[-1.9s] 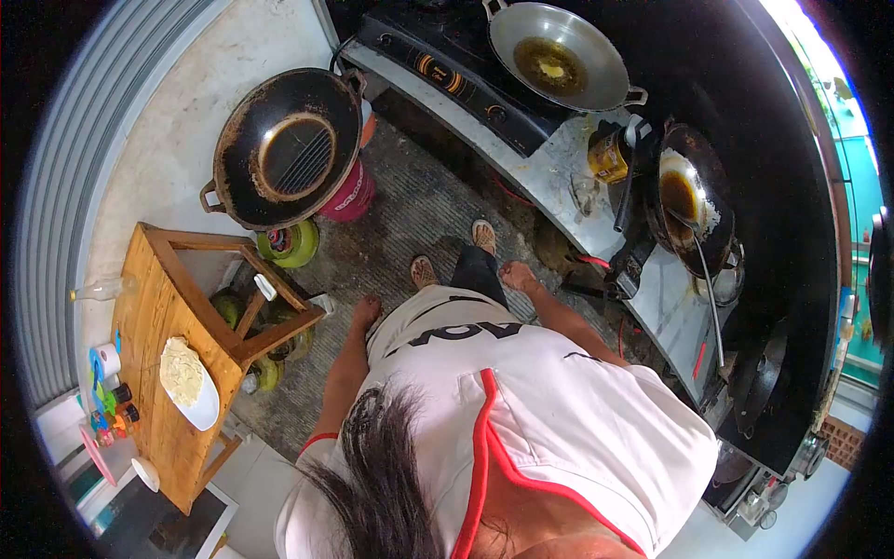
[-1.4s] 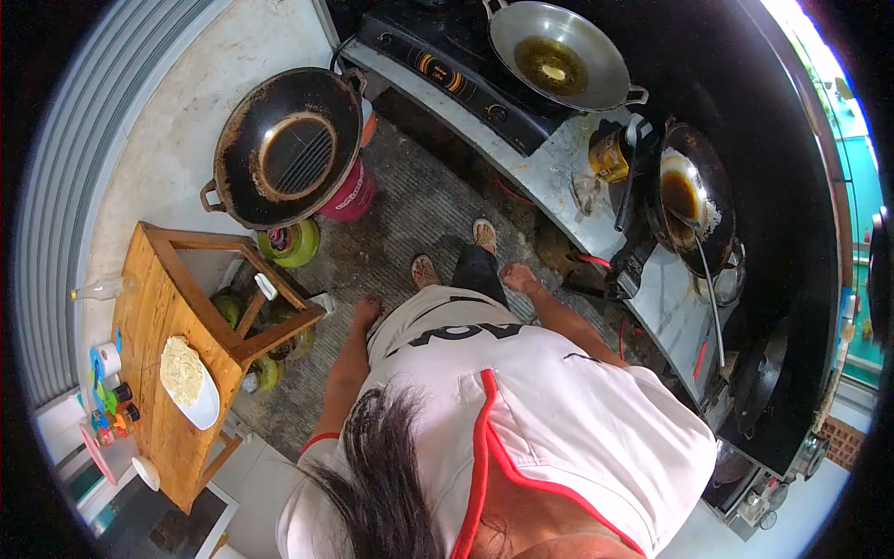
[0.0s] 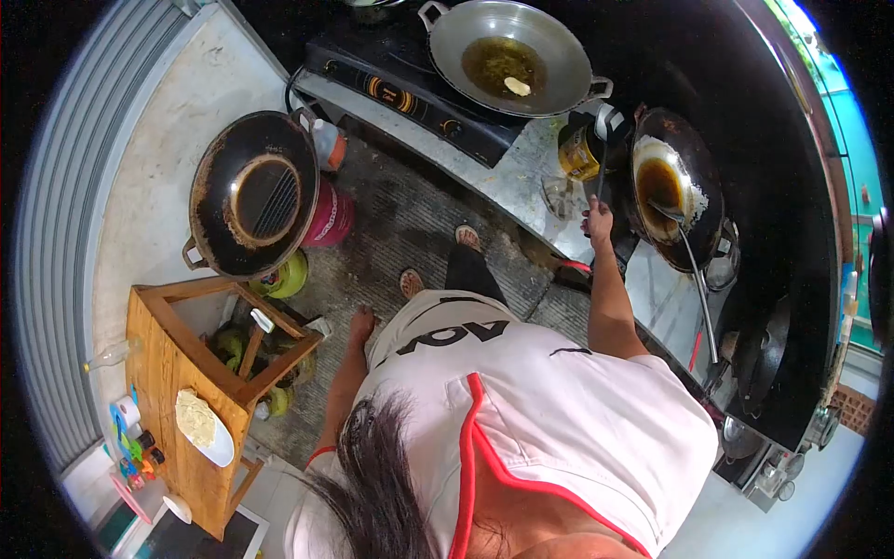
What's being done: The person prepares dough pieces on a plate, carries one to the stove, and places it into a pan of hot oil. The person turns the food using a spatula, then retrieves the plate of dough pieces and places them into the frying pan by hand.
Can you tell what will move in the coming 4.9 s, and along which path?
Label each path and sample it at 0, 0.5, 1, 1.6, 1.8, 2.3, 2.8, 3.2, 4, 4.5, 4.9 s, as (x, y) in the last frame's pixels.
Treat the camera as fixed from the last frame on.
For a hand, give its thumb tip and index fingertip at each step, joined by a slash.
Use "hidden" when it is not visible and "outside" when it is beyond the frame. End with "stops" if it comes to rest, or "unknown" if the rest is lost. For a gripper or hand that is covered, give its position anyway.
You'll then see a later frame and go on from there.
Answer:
long-handled metal spatula: (605, 151) (601, 160) (575, 223) (609, 225) (624, 169) (556, 93) (563, 90) (562, 78) (547, 75) (562, 73) (563, 72)
small pale dough piece: (517, 87) (517, 87) (517, 87) (517, 87) (517, 87) (514, 84) (512, 82) (513, 73) (504, 67) (517, 63) (519, 71)
left hand: (372, 311)/(370, 311) (397, 232)/(396, 238) (395, 299)/(391, 298) (390, 274)/(386, 270) (391, 288)/(387, 284) (378, 292)/(375, 293) (401, 309)/(397, 317) (399, 293)/(397, 300) (405, 302)/(404, 313) stops
right hand: (593, 197)/(590, 205) (598, 213)/(594, 223) (579, 307)/(585, 307) (589, 314)/(606, 301) (615, 266)/(632, 252) (598, 152)/(594, 127) (603, 142)/(599, 121) (598, 128)/(597, 111) (579, 112)/(579, 99) (589, 112)/(589, 99) (592, 113)/(592, 100)

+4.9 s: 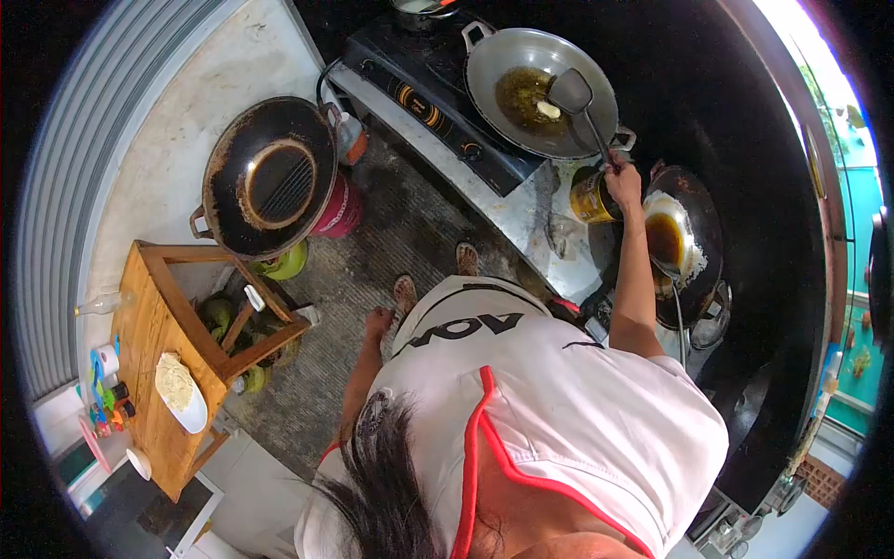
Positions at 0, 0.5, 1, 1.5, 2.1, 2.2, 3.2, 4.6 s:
long-handled metal spatula: (590, 119) (588, 136) (592, 131) (613, 134) (603, 132) (599, 130) (554, 124) (575, 108)
small pale dough piece: (548, 109) (545, 123) (554, 120) (565, 115) (562, 110) (559, 110) (510, 100) (530, 78)
right hand: (610, 165)/(612, 151) (612, 187)/(616, 172) (614, 182)/(617, 167) (634, 189)/(637, 172) (622, 180)/(625, 166) (620, 181)/(623, 167) (580, 162)/(582, 157) (595, 146)/(599, 139)

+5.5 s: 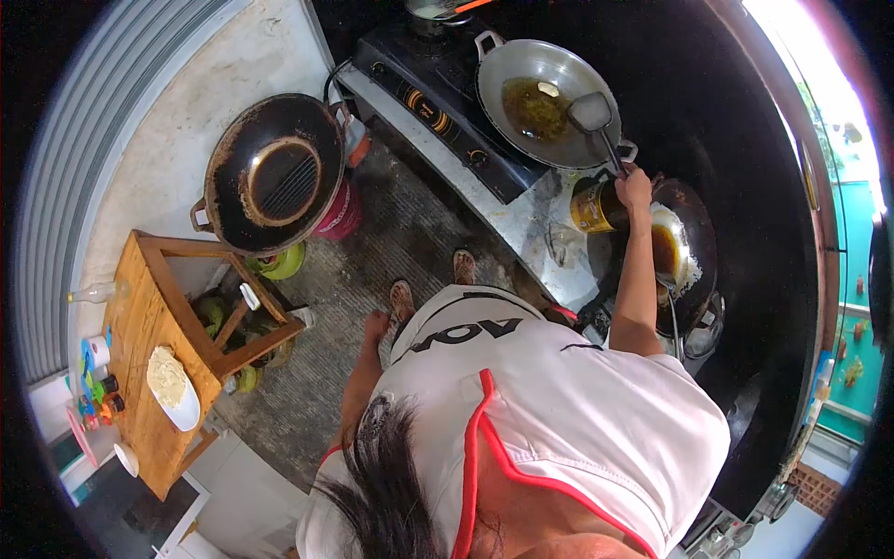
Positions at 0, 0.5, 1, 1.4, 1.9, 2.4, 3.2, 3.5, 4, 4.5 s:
long-handled metal spatula: (605, 137) (567, 136) (603, 125) (603, 135) (592, 134) (568, 120) (562, 132) (584, 135) (585, 136) (581, 120)
small pale dough piece: (548, 88) (559, 97) (564, 100) (561, 108) (536, 95) (522, 86) (517, 111) (537, 110) (546, 100) (539, 92)
right hand: (621, 173)/(623, 164) (598, 163)/(593, 163) (621, 163)/(624, 154) (616, 174)/(621, 166) (606, 173)/(611, 166) (586, 151)/(591, 148) (590, 168)/(593, 161) (608, 175)/(610, 168) (606, 171)/(610, 167) (600, 157)/(605, 150)

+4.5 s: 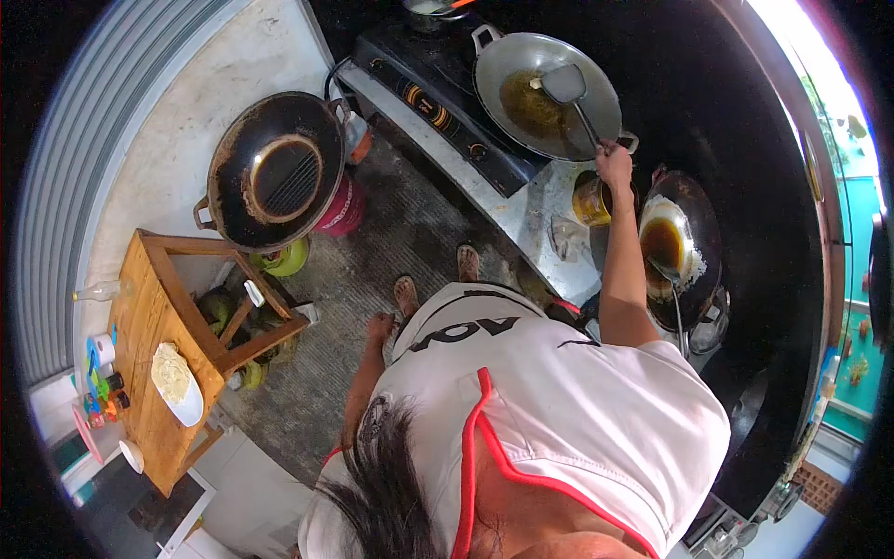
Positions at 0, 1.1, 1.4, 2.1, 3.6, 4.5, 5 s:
long-handled metal spatula: (580, 110) (563, 98) (558, 98) (554, 124) (533, 145) (549, 124) (547, 134)
small pale dough piece: (536, 84) (523, 78) (519, 83) (531, 79) (544, 128) (545, 111) (541, 119)
left hand: (391, 312)/(393, 322) (391, 314)/(390, 322) (388, 313)/(389, 325) (373, 319)/(374, 327) (353, 329)/(356, 338) (356, 321)/(359, 329) (366, 324)/(368, 332)
right hand: (600, 147)/(605, 141) (587, 134)/(590, 129) (585, 134)/(589, 128) (586, 155)/(590, 148) (583, 197)/(593, 177) (603, 188)/(605, 165) (600, 196)/(601, 173)

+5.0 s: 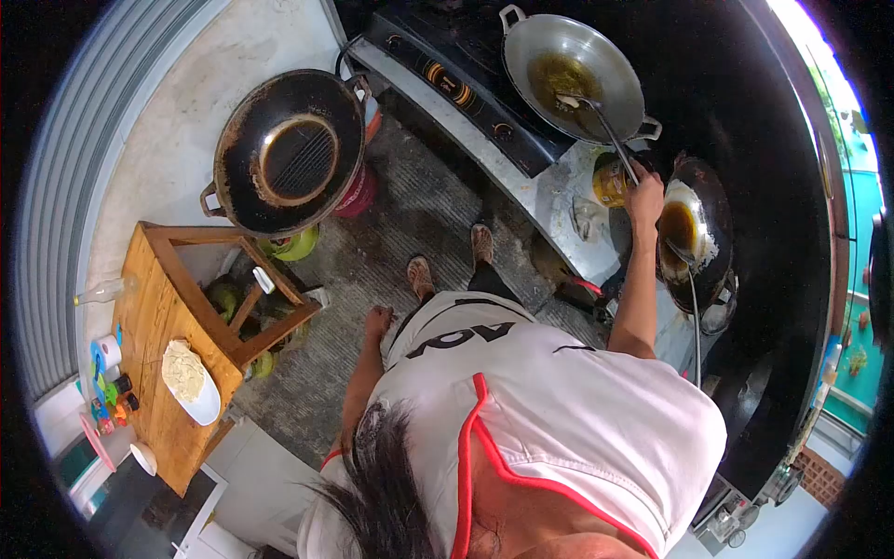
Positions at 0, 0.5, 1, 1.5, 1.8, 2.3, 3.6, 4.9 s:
long-handled metal spatula: (603, 122) (603, 142) (597, 104) (584, 117) (535, 149) (539, 295) hidden hidden
small pale dough piece: (567, 101) (567, 110) (564, 82) (566, 98) (566, 98) (566, 98) hidden hidden
left hand: (390, 308)/(391, 316) (382, 300)/(387, 305) (381, 307)/(387, 314) (381, 302)/(384, 306) (375, 302)/(377, 311) (374, 342)/(358, 324) (579, 557)/(582, 554) outside
right hand: (634, 181)/(635, 159) (640, 202)/(637, 179) (621, 160)/(622, 138) (609, 171)/(617, 151) (589, 158)/(601, 155) (341, 307)/(330, 327) outside outside

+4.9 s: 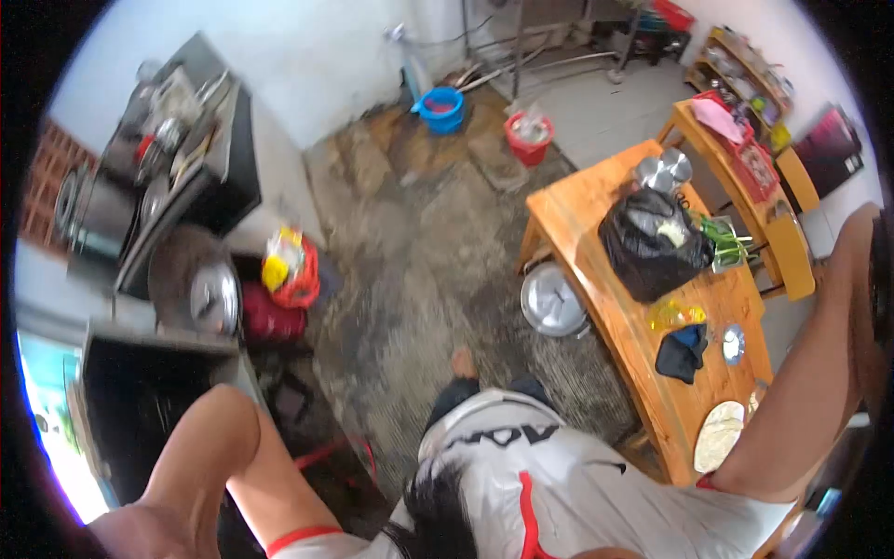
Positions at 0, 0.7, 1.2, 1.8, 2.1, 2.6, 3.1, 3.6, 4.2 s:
right hand: (708, 525)/(692, 508) outside outside (248, 49)/(250, 48) (220, 63)/(221, 62) (213, 77)/(212, 77) (216, 81)/(215, 82) (197, 64)/(196, 66) (201, 59)/(199, 63)

